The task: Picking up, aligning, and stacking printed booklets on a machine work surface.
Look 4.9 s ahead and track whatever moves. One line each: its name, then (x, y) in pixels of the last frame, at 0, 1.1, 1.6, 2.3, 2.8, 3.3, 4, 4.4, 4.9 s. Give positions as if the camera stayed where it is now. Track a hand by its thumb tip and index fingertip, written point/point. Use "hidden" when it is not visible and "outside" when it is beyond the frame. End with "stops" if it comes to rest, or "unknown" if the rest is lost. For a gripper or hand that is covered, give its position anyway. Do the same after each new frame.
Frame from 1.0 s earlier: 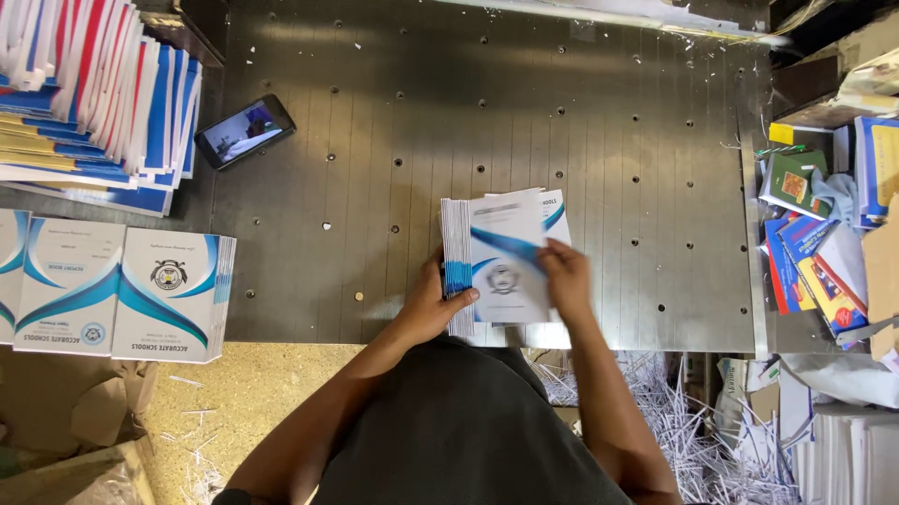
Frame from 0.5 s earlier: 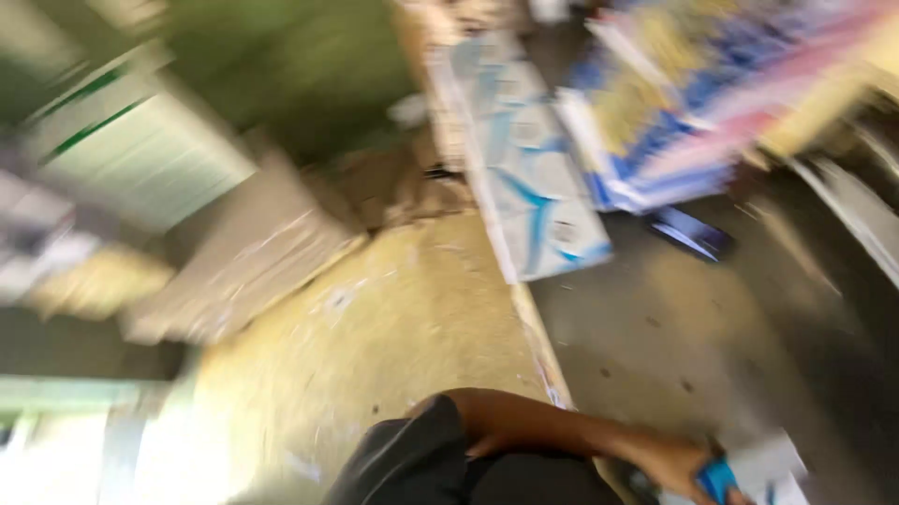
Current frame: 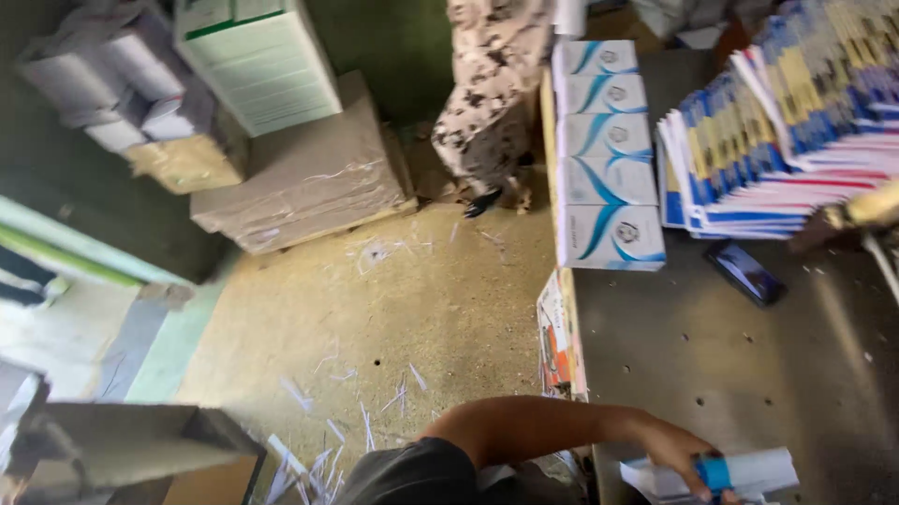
thin stack of white and blue booklets: (730, 473) (696, 467) (701, 469) (698, 471) (700, 461) (694, 466) (718, 480) outside outside
single white booklet with blue swoosh: hidden hidden hidden outside outside (710, 485) hidden hidden hidden
left hand: (706, 497)/(720, 492) (709, 501)/(733, 463) (713, 503)/(733, 462) (711, 503)/(737, 463) (715, 496)/(730, 455) (709, 499)/(734, 460) outside/(761, 493) (710, 463)/(739, 443) (642, 443)/(659, 426)
right hand: (703, 475)/(696, 476) outside (732, 501)/(726, 493) (712, 481)/(720, 490) outside (709, 477)/(717, 480) (721, 467)/(720, 488) outside outside

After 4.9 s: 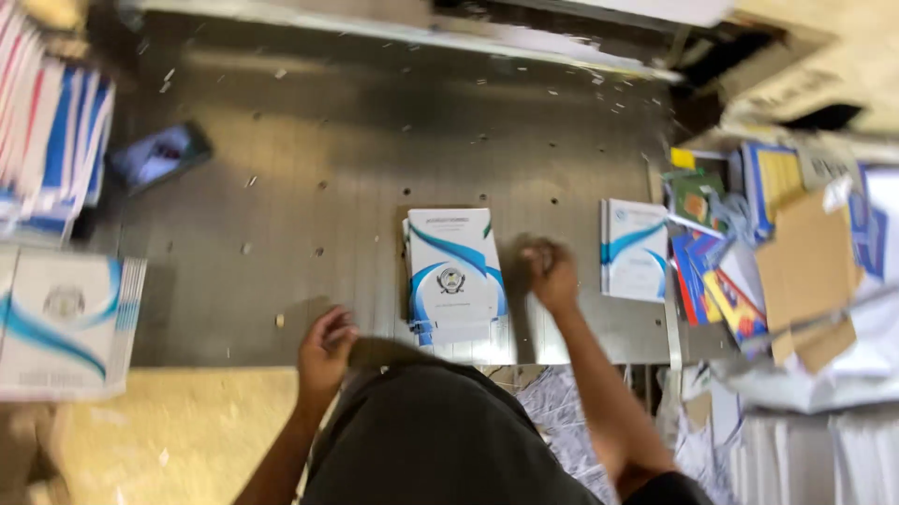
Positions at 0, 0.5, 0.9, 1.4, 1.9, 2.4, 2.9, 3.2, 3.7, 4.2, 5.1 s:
thick stack of white and blue booklets: (454, 271) (355, 345) (374, 339) (360, 341) (369, 314) (354, 308) (369, 299) (378, 296) (391, 297) (367, 342) outside
left hand: (353, 331)/(337, 307) (380, 346)/(363, 343) (393, 359)/(343, 336) (381, 345)/(284, 297) (386, 320)/(348, 291) (373, 314)/(351, 291) (378, 309)/(351, 290) (362, 316)/(347, 286) (370, 316)/(344, 282) (377, 356)/(342, 313) outside
right hand: (525, 248)/(536, 243) (381, 345)/(382, 294) (390, 337)/(382, 291) (390, 333)/(378, 259) (384, 319)/(394, 266) (355, 303)/(343, 289) (398, 306)/(378, 278) (421, 300)/(425, 265) (405, 304)/(391, 276) (416, 334)/(407, 297) outside

